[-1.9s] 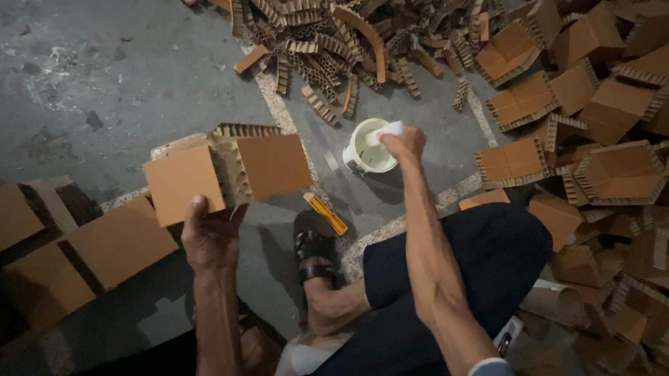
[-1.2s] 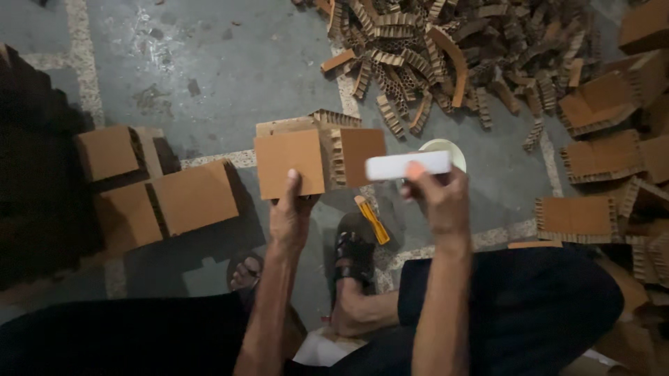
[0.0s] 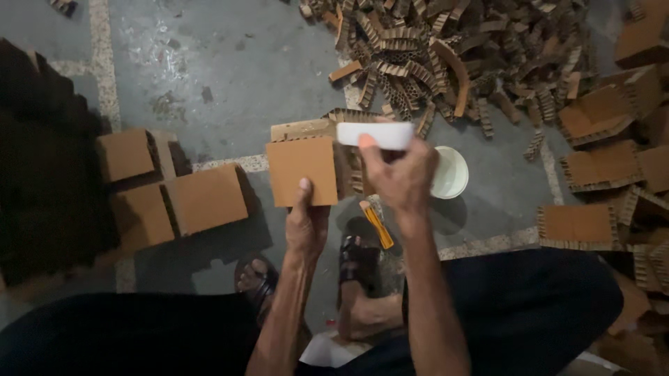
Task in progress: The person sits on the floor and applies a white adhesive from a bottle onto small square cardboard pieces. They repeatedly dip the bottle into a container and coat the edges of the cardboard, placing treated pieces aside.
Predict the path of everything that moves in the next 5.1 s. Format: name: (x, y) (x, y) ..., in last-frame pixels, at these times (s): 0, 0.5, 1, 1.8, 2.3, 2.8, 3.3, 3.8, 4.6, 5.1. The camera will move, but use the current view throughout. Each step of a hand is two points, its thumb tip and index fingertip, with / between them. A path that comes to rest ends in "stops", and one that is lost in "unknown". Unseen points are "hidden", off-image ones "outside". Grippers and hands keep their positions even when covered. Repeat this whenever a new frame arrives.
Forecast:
white foam glue applicator: (374, 135) (383, 147) (389, 159) (465, 166) (460, 171) (429, 184) (329, 211) (324, 189) (333, 211) (329, 168)
three-panel honeycomb cardboard piece: (319, 165) (317, 164) (320, 161) (322, 166) (321, 184) (326, 185) (321, 183) (313, 177) (323, 182) (322, 190)
left hand: (302, 183)/(311, 166) (299, 182)/(308, 166) (298, 181)/(305, 162) (297, 189)/(275, 187) (288, 211)/(268, 214) (296, 214)/(282, 217) (298, 213)/(282, 222) (298, 215)/(282, 223) (302, 217)/(284, 225) (302, 220)/(286, 228)
right hand: (369, 142)/(381, 133) (373, 155)/(385, 144) (376, 167)/(384, 165) (455, 166)/(470, 164) (455, 173)/(469, 171) (432, 179)/(430, 183) (323, 213)/(330, 204) (319, 191)/(326, 187) (328, 217)/(331, 211) (322, 171)/(332, 163)

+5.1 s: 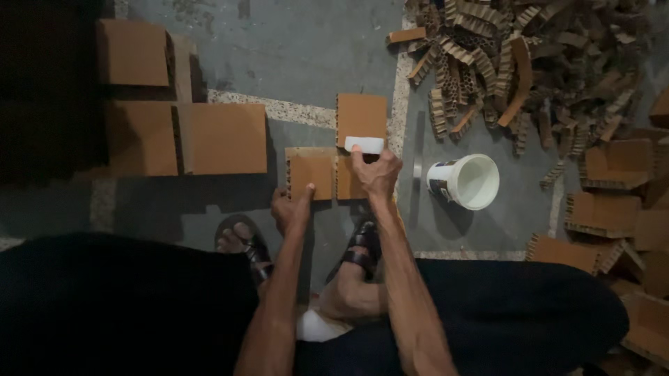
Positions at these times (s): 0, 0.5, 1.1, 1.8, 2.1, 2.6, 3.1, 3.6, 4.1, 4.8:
white foam glue applicator: (364, 144) (348, 102) (345, 79) (352, 126) (377, 136) (500, 184) (499, 187) (479, 179) (497, 178) (389, 161)
three-panel honeycomb cardboard piece: (341, 162) (298, 85) (300, 81) (305, 118) (327, 150) (401, 124) (448, 112) (532, 95) (510, 94) (397, 86)
left hand: (313, 187)/(291, 191) (308, 182)/(291, 185) (307, 181)/(290, 187) (312, 180)/(289, 185) (311, 179)/(289, 179) (321, 110)/(329, 66) (332, 184)/(343, 162) (330, 177)/(342, 159) (332, 179)/(344, 162) (330, 179)/(338, 163)
right hand: (357, 146)/(368, 139) (345, 106)/(348, 106) (341, 82)/(347, 82) (348, 133)/(354, 131) (371, 138)/(372, 138) (490, 178)/(496, 180) (496, 187)/(507, 189) (475, 181)/(489, 179) (502, 180)/(502, 192) (385, 165)/(395, 156)

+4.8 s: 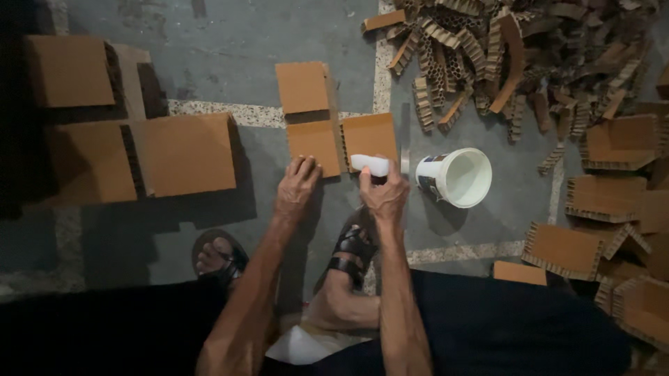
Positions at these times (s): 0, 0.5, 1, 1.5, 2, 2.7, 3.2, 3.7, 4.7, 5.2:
white foam glue applicator: (370, 164) (356, 137) (356, 123) (360, 171) (424, 172) (471, 180) (474, 188) (462, 172) (454, 181) (375, 146)
three-panel honeycomb cardboard piece: (324, 131) (306, 122) (308, 127) (312, 149) (430, 139) stops
three-panel honeycomb cardboard piece: hidden hidden hidden hidden hidden outside outside (168, 71) (317, 126) (318, 129)
left hand: (313, 184)/(319, 166) (309, 185)/(316, 167) (309, 184)/(315, 166) (309, 183)/(315, 167) (310, 177)/(291, 157) (231, 84)/(203, 58) (112, 120)/(67, 111) (147, 83)/(114, 86) (269, 123)/(234, 74) (283, 133)/(245, 83)
right hand: (366, 168)/(376, 158) (353, 140)/(360, 135) (352, 124)/(357, 128) (358, 173)/(362, 168) (419, 172)/(424, 166) (463, 183)/(474, 183) (472, 193)/(500, 190) (462, 176)/(475, 170) (481, 185)/(470, 179) (373, 149)/(399, 125)

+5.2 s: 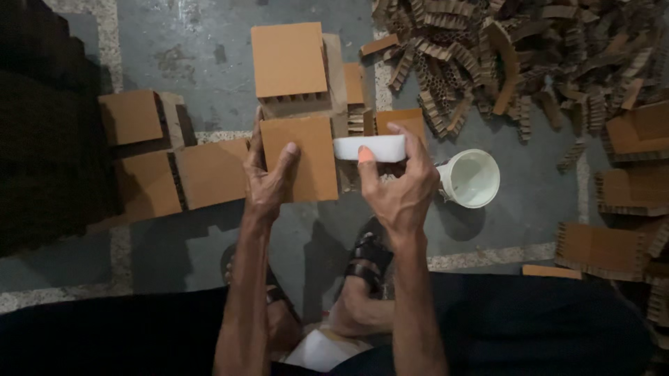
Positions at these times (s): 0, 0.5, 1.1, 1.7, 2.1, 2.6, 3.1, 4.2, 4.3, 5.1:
white foam glue applicator: (370, 148) (364, 187) (366, 171) (371, 180) (379, 136) (384, 134) (389, 173) (492, 170) (497, 173) (397, 160)
three-panel honeycomb cardboard piece: (305, 131) (288, 128) (292, 128) (293, 129) (319, 138) (331, 151) (332, 175) (354, 176) (353, 175) (347, 177)
left hand: (294, 147)/(261, 110) (280, 146)/(255, 116) (280, 145)/(263, 117) (278, 151)/(262, 123) (304, 156)/(282, 122) (317, 169)/(287, 129) (303, 143)/(299, 120) (317, 153)/(313, 133) (319, 156)/(313, 136) (323, 162)/(312, 131)
right hand: (367, 151)/(390, 128) (361, 189)/(371, 183) (364, 173)/(373, 164) (370, 181)/(380, 171) (373, 139)/(384, 133) (378, 128)/(388, 122) (383, 175)/(393, 162) (494, 168)/(507, 171) (504, 170)/(516, 182) (390, 165)/(406, 157)

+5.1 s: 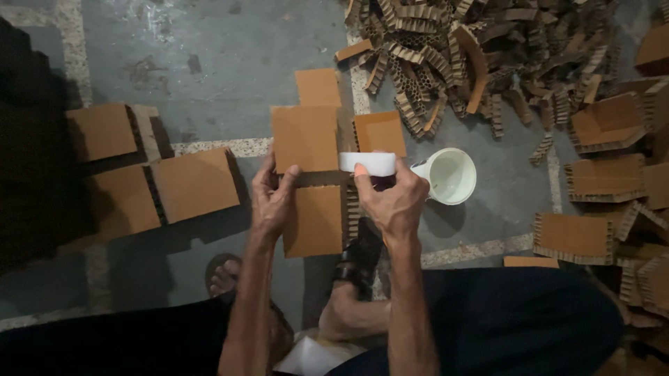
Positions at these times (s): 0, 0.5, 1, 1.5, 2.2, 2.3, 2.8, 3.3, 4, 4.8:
white foam glue applicator: (368, 163) (371, 118) (369, 146) (365, 180) (390, 137) (384, 159) (399, 125) (366, 200) (483, 177) (392, 127)
three-panel honeycomb cardboard piece: (316, 183) (318, 190) (313, 190) (314, 190) (323, 196) (321, 194) (315, 193) (306, 184) (301, 177) (320, 195)
left hand: (298, 169)/(284, 139) (301, 175)/(289, 145) (295, 175)/(289, 150) (295, 174)/(290, 147) (304, 182)/(299, 153) (302, 178)/(298, 150) (293, 176)/(293, 151) (280, 169)/(281, 149) (264, 157)/(276, 145) (290, 173)/(303, 171)
right hand: (361, 168)/(376, 159) (368, 123)/(380, 120) (367, 148)/(371, 141) (366, 184)/(372, 178) (387, 142)/(398, 141) (383, 166)/(389, 166) (400, 134)/(402, 134) (365, 206)/(375, 198) (478, 174)/(483, 173) (389, 138)/(394, 122)

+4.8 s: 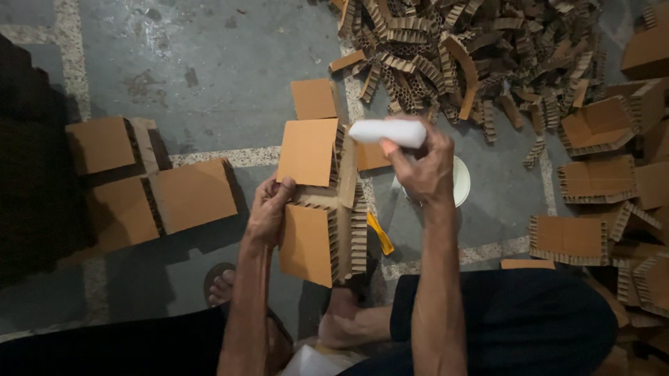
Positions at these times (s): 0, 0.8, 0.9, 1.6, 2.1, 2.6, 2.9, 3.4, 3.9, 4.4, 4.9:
white foam glue applicator: (388, 133) (381, 199) (418, 174) (458, 172) (456, 176) (359, 166) (357, 124) (384, 152) (380, 161) (380, 197) (359, 203)
three-panel honeycomb cardboard piece: (319, 201) (309, 190) (305, 180) (289, 158) (314, 155) (317, 154) (314, 167) (331, 171) (329, 165) (326, 163) (313, 164)
left hand: (288, 180)/(301, 177) (281, 172)/(288, 162) (270, 165)/(282, 156) (251, 165)/(261, 153) (280, 174)/(293, 160) (299, 177)/(301, 162) (308, 187)/(308, 169) (323, 191)/(324, 173) (317, 189)/(325, 175) (300, 186)/(302, 170) (292, 187)/(291, 169)
right hand: (386, 144)/(390, 128) (386, 208)/(382, 184) (421, 186)/(426, 164) (454, 174)/(467, 172) (461, 173)/(453, 178) (352, 166)/(364, 152) (354, 130)/(363, 122) (379, 159)/(392, 143) (375, 168)/(383, 158) (383, 206)/(391, 189) (359, 205)/(365, 190)

